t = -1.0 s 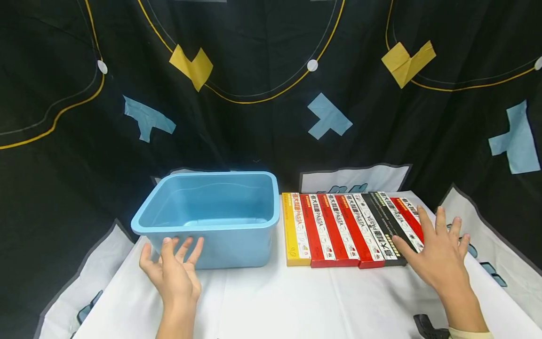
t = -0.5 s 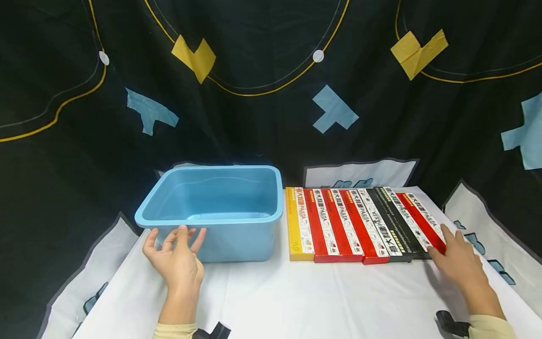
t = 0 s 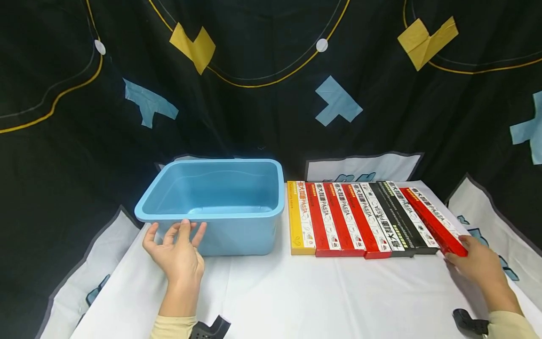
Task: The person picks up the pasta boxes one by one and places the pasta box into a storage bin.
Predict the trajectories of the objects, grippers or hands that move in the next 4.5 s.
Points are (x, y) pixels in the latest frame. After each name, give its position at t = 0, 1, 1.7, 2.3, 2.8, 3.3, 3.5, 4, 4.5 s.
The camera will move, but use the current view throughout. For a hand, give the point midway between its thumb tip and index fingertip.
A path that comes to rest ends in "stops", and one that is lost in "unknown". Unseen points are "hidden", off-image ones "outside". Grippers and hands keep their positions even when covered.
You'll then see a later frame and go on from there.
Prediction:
red pasta box: (432, 219) (450, 209) (407, 179) (364, 167) (314, 164) (271, 175) (260, 178) (237, 190) (224, 192)
left hand: (165, 220) (165, 220) (166, 220) (180, 215) stops
right hand: (445, 245) (483, 218) (444, 185) (407, 169) (360, 158) (310, 164) (294, 166) (256, 172) (241, 178)

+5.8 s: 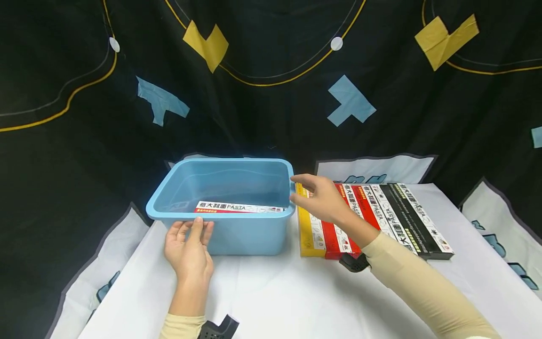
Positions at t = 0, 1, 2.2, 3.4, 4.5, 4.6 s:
black pasta box: (418, 220) (418, 220) (420, 215) (443, 221) (417, 216) (412, 217)
right hand: (286, 187) (394, 210) (421, 232) (464, 238) (441, 223) (435, 221)

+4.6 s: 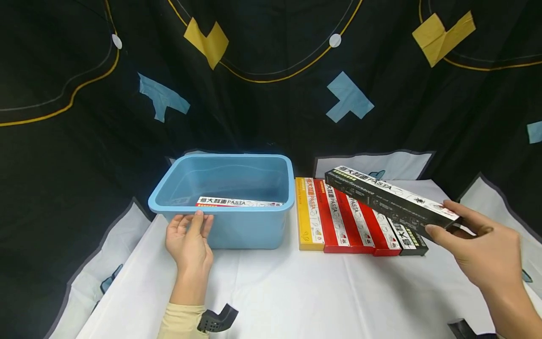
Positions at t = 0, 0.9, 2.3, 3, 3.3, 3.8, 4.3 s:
black pasta box: (391, 200) (310, 187) (240, 194) (248, 201) hidden hidden hidden
black pasta box: (406, 234) (406, 234) (406, 234) (406, 234) (406, 234) (406, 234) (397, 207)
right hand: (429, 215) (350, 188) (256, 186) (250, 194) (262, 188) (342, 200) (395, 229)

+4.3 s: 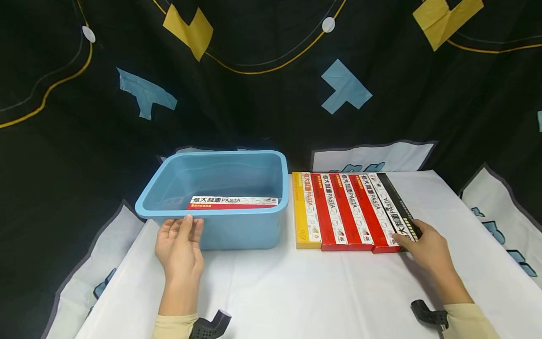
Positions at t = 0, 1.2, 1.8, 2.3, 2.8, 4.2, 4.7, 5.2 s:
black pasta box: (395, 207) (405, 205) (417, 205) (406, 200) (381, 187) (265, 178) (241, 189) (227, 188)
right hand: (395, 226) (416, 226) (435, 218) (427, 214) (410, 199) (297, 169) (261, 174) (249, 175)

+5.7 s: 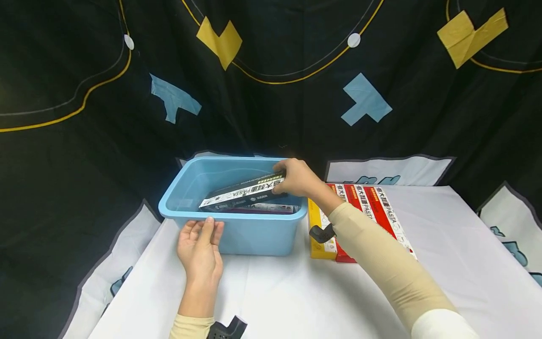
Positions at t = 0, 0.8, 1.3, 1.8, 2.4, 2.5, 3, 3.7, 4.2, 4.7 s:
red pasta box: (386, 216) (386, 216) (386, 216) (386, 216) (400, 227) (401, 227) (404, 219) (403, 187) (334, 178) (281, 194)
right hand: (268, 179) (309, 177) (367, 193) (385, 229) (389, 243) (395, 244) (413, 232) (430, 194) (371, 177) (314, 183)

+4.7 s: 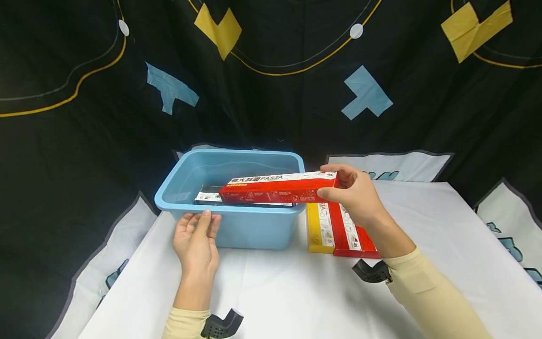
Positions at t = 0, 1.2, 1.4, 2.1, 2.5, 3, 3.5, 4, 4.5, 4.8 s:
red pasta box: (279, 188) (246, 196) (247, 196) (237, 202) (232, 205) stops
red pasta box: (365, 240) (365, 240) (365, 240) (365, 240) (365, 240) (365, 240) (378, 216) (378, 215) (401, 208) (413, 215)
right hand: (312, 178) (261, 192) (261, 192) (290, 180) (339, 183) (366, 215) (360, 233) (377, 242) (400, 220) (414, 221)

